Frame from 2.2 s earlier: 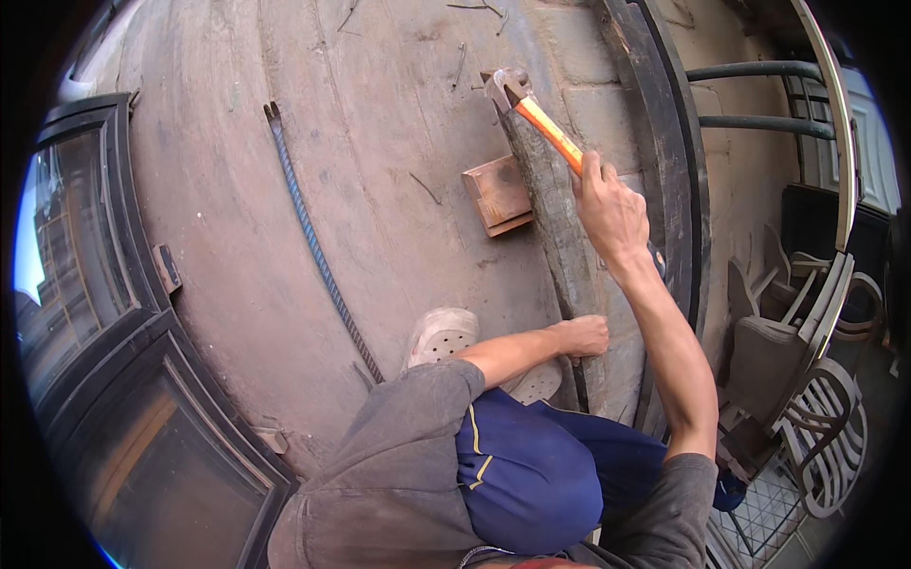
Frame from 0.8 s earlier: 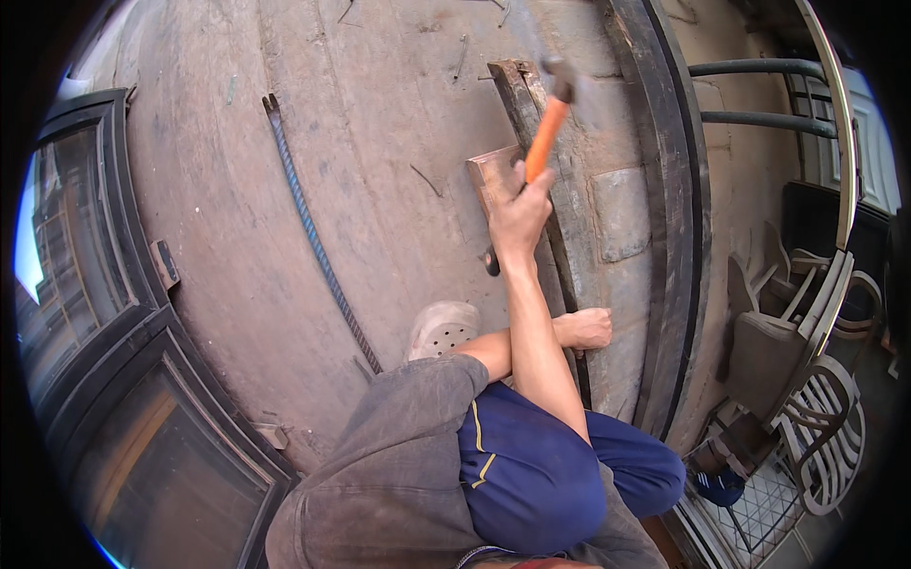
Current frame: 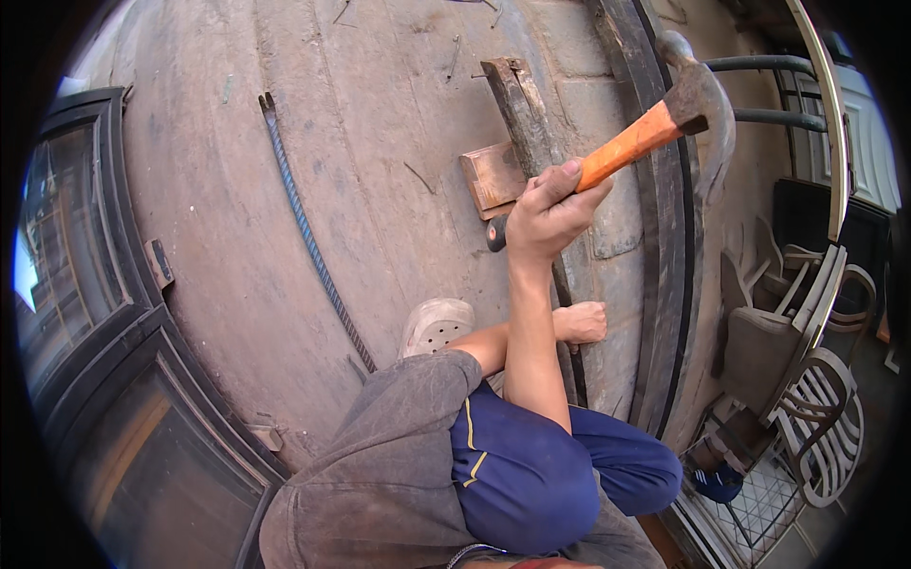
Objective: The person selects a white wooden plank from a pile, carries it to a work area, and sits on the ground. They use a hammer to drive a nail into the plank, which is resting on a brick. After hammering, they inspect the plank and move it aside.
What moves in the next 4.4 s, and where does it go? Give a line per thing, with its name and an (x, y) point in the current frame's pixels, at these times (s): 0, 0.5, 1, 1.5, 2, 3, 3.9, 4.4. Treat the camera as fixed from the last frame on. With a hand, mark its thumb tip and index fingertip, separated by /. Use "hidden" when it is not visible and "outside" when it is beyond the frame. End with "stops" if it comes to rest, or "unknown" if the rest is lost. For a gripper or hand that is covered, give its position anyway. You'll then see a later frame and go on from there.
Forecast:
claw hammer with orange and black handle: (609, 161) (613, 164) (567, 170) (579, 150) (526, 164) (556, 160) (537, 158) (656, 219)
long weathered gray wooden plank: (574, 277) (576, 275) (568, 269) (565, 265) (568, 272) (578, 275) (574, 271) (554, 278)
left hand: (586, 336)/(586, 328) (589, 329)/(588, 325) (582, 351)/(591, 336) (586, 336)/(587, 329) (573, 345)/(586, 329) (594, 335)/(590, 328) (581, 340)/(592, 330) (565, 341)/(572, 337)
right hand: (558, 155)/(558, 164) (575, 161)/(570, 170) (570, 190)/(588, 170) (588, 173)/(604, 156) (556, 174)/(567, 157) (543, 166)/(550, 174) (528, 160)/(539, 171) (650, 229)/(665, 231)

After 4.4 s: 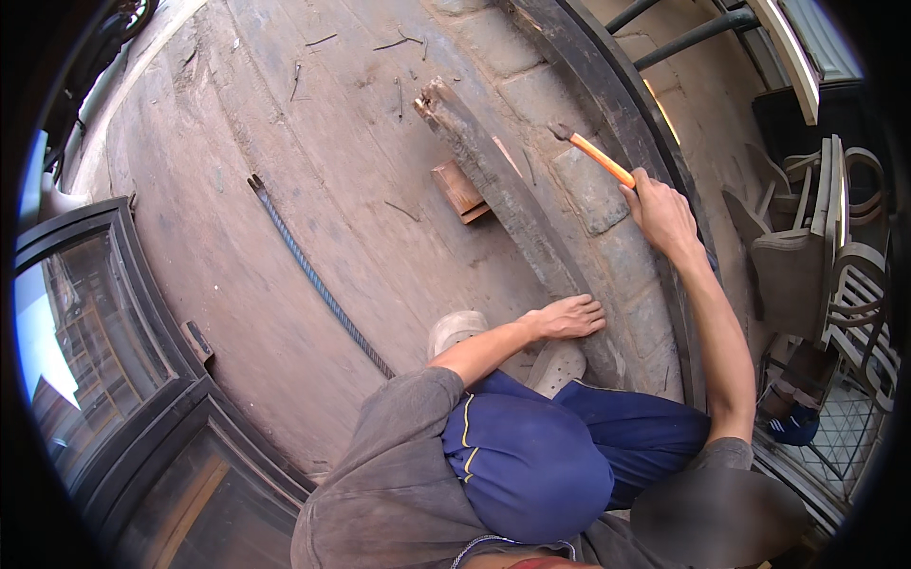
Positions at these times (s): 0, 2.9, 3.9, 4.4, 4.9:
claw hammer with orange and black handle: (622, 175) (616, 299) (611, 296) (660, 341) (649, 316)
long weathered gray wooden plank: (555, 267) (592, 306) stops
left hand: (587, 326)/(594, 321) (544, 292)/(569, 264) (559, 352)/(564, 330) (675, 372)/(678, 345) (657, 337)/(651, 319)
right hand: (625, 189)/(642, 186) (590, 396)/(617, 388) (614, 329)/(626, 313) (699, 368)/(708, 350) (704, 266)/(699, 269)

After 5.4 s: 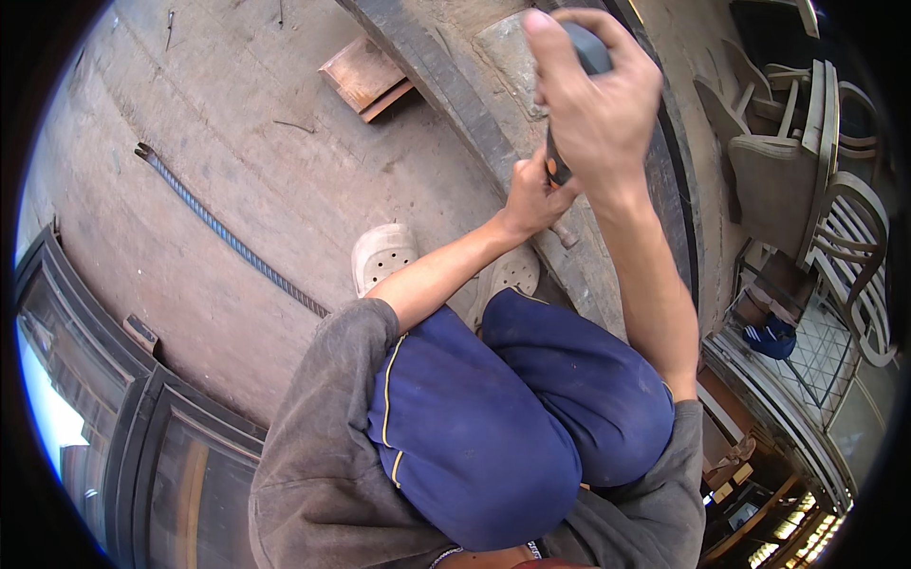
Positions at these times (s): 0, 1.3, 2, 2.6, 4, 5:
claw hammer with orange and black handle: (558, 159) (501, 112) (543, 114) (553, 118) (539, 134) (509, 106)
left hand: (589, 178)/(571, 156) (535, 119)/(531, 133) (582, 147)/(561, 148) (565, 136)/(554, 144) (558, 127)/(543, 130) (575, 132)/(563, 129)
right hand: (537, 22)/(544, 37) outside/(406, 3) outside outside outside/(448, 2) outside/(453, 3)

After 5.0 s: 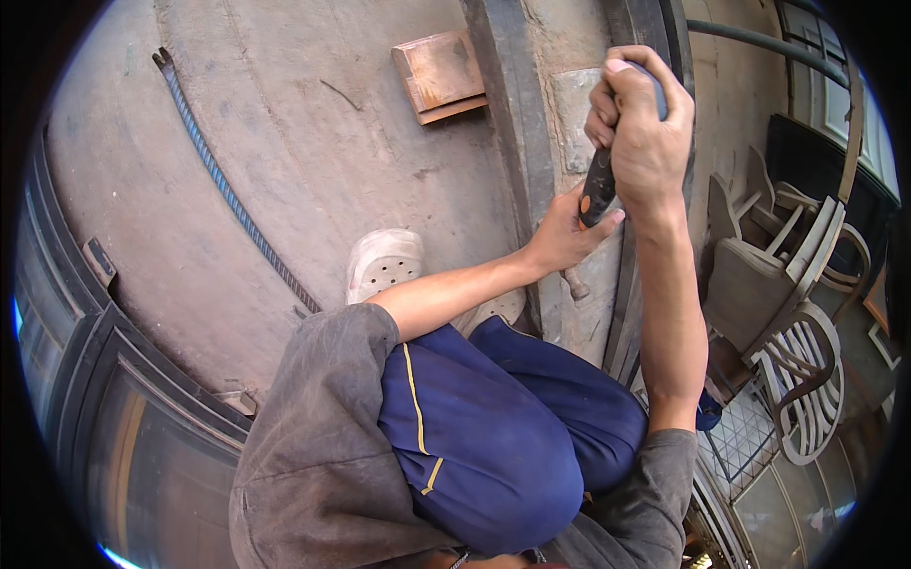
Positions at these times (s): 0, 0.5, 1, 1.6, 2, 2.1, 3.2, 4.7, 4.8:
claw hammer with orange and black handle: (595, 196) (578, 187) (552, 143) (583, 195) (603, 302) (619, 299) (638, 350) hidden (611, 253)
left hand: (617, 216)/(606, 207) (605, 205)/(585, 207) (586, 162)/(576, 155) (601, 214)/(576, 221) (586, 284)/(590, 277) (610, 281)/(610, 273) (561, 140)/(536, 132) (557, 200)/(559, 152) (540, 204)/(568, 149)
right hand: (612, 61)/(597, 74) (576, 25)/(569, 44) (508, 2)/(518, 24) (611, 97)/(599, 104) (694, 379)/(678, 377) (700, 365)/(674, 365) (683, 413)/(673, 417) (644, 255)/(641, 281) (608, 237)/(612, 256)

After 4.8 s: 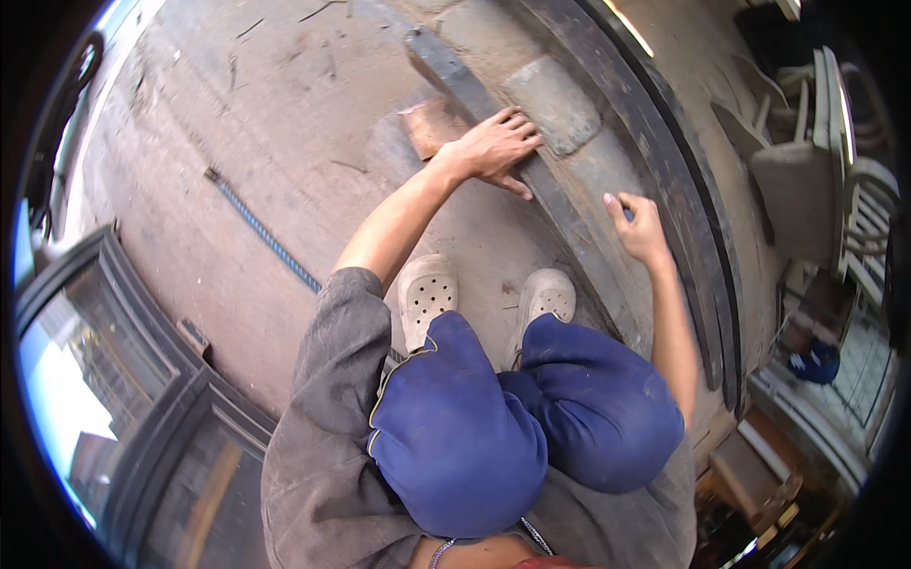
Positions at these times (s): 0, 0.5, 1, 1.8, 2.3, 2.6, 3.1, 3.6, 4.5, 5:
claw hammer with orange and black handle: (628, 215) (612, 231) stops
long weathered gray wooden plank: (561, 213) (559, 212) (567, 227) (625, 306) stops
blue rebar crowbar: (278, 250) (278, 250) (305, 275) (310, 267) (301, 281) (289, 291) (607, 261) (819, 188) (641, 194) (675, 240)
left hand: (537, 193)/(540, 139) (354, 284)/(348, 286) (335, 291)/(326, 303) (332, 292)/(319, 294) (308, 289)/(318, 292) (267, 237)/(285, 250) (452, 169)/(522, 173) (566, 182)/(643, 204) (562, 210)/(591, 239) (563, 193)/(596, 220)
right hand: (609, 197)/(627, 215) (604, 270)/(635, 252) (600, 316)/(625, 297) (573, 276)/(593, 241) (503, 265)/(497, 238) (500, 217)/(492, 189) (733, 431)/(635, 489) (803, 455)/(774, 386) (697, 464)/(696, 447) (709, 401)/(719, 402)

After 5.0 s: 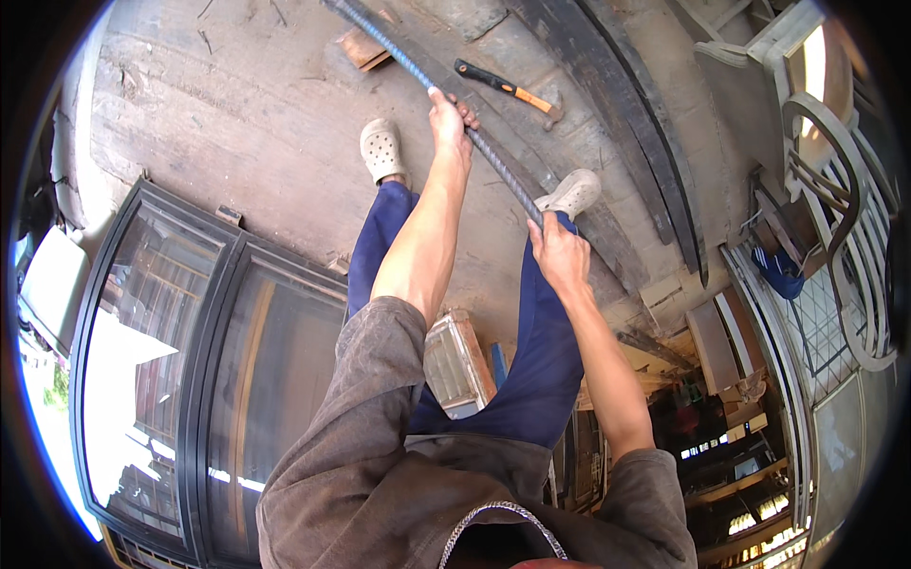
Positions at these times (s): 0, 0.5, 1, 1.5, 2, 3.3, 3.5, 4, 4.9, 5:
blue rebar crowbar: (458, 125) (463, 119) (460, 108) (451, 104) (455, 101) (440, 102) (425, 116) (275, 208) (345, 176) (360, 185)
left hand: (424, 90)/(452, 101) (475, 115)/(479, 132) (488, 106)/(457, 127) (485, 101)/(450, 127) (488, 101)/(467, 115) (412, 174)/(393, 171) (403, 186)/(392, 181) (371, 446)/(292, 328) (314, 209)/(301, 205) (343, 224)/(314, 226)
right hand: (531, 225)/(547, 229) (530, 208)/(549, 216) (528, 188)/(552, 165) (513, 179)/(538, 149) (510, 179)/(529, 154) (522, 216)/(537, 219) (500, 247)/(515, 246) (329, 324)/(306, 300) (433, 355)/(418, 347) (412, 358)/(397, 351)

